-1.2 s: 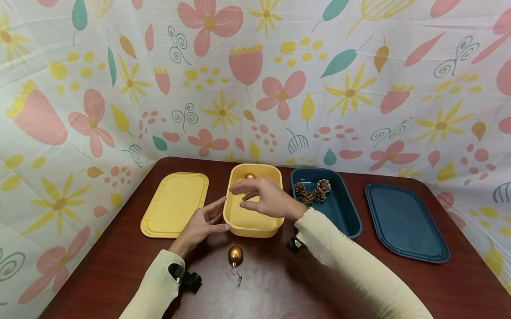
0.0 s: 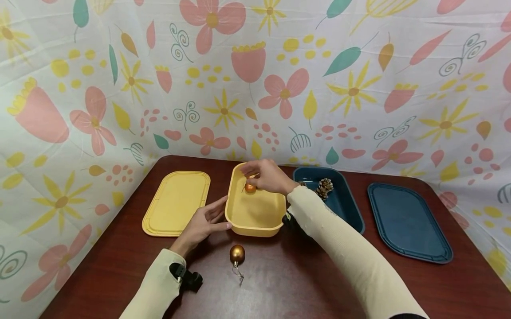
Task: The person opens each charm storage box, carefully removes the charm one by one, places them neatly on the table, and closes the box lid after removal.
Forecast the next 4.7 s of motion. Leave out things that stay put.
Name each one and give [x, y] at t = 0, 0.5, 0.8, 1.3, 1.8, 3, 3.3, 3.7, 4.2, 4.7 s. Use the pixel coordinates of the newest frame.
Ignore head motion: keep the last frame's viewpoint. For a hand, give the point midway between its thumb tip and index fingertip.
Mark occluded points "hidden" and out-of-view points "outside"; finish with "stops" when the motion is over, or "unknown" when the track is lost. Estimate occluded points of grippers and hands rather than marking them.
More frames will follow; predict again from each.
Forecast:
right hand: [251, 177] [255, 177] [257, 178] [254, 178] [256, 181] [255, 188] [252, 189] [252, 189] [251, 188] [249, 185]

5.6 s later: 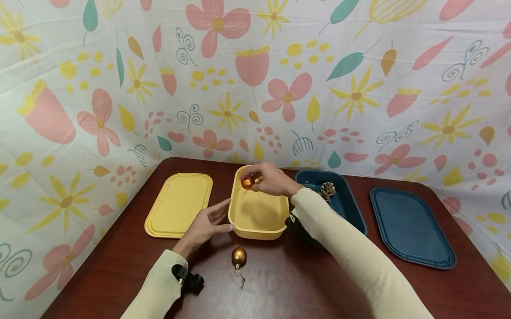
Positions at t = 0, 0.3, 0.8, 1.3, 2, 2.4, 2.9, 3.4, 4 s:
orange-gold ball ornament: [248, 183] [251, 183] [252, 185] [252, 188] [253, 193] [254, 198] [256, 202] [256, 210] [259, 216]
right hand: [253, 185] [257, 188] [258, 188] [259, 189] [259, 195] [259, 203] [261, 205] [264, 211] [266, 217]

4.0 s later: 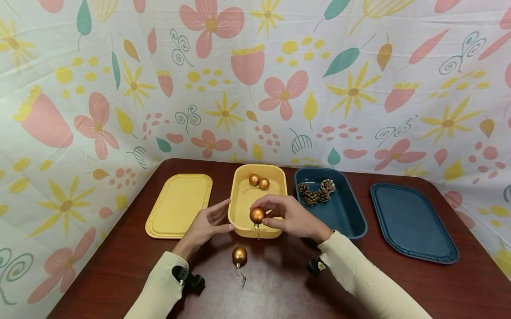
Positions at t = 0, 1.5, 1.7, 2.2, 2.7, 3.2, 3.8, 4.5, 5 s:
orange-gold ball ornament: [257, 215] [261, 244] [260, 250] [259, 257] stops
right hand: [264, 216] [269, 245] [268, 251] [268, 258] [268, 258] [268, 258] [267, 257] stops

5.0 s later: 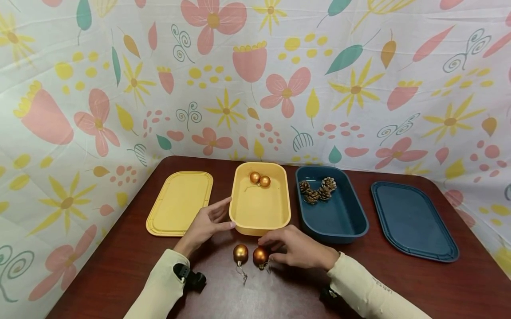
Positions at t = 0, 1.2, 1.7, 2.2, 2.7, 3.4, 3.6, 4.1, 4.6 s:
right hand: [272, 253] [272, 220] [274, 200] [274, 183] [274, 173] [270, 169] [269, 168] [269, 170] [270, 173]

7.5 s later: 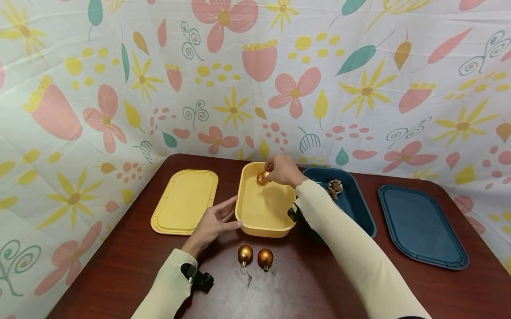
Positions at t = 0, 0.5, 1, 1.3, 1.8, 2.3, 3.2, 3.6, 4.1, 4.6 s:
gold ball ornament: [264, 177] [264, 177] [265, 179] [265, 180] [267, 181] [270, 188] [270, 204] [271, 212] [267, 226] [263, 237]
right hand: [274, 175] [272, 176] [272, 179] [271, 181] [273, 181] [273, 190] [276, 206] [276, 213] [273, 226] [270, 239]

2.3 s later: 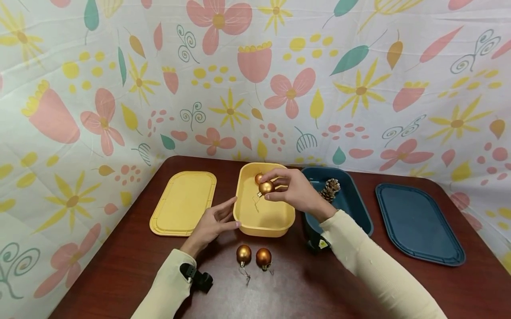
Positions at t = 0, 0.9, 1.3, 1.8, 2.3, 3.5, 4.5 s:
gold ball ornament: [266, 188] [266, 203] [267, 211] [263, 225] [259, 236] [250, 271] [243, 281]
right hand: [269, 189] [272, 205] [273, 212] [270, 225] [267, 238] [257, 272] [251, 282]

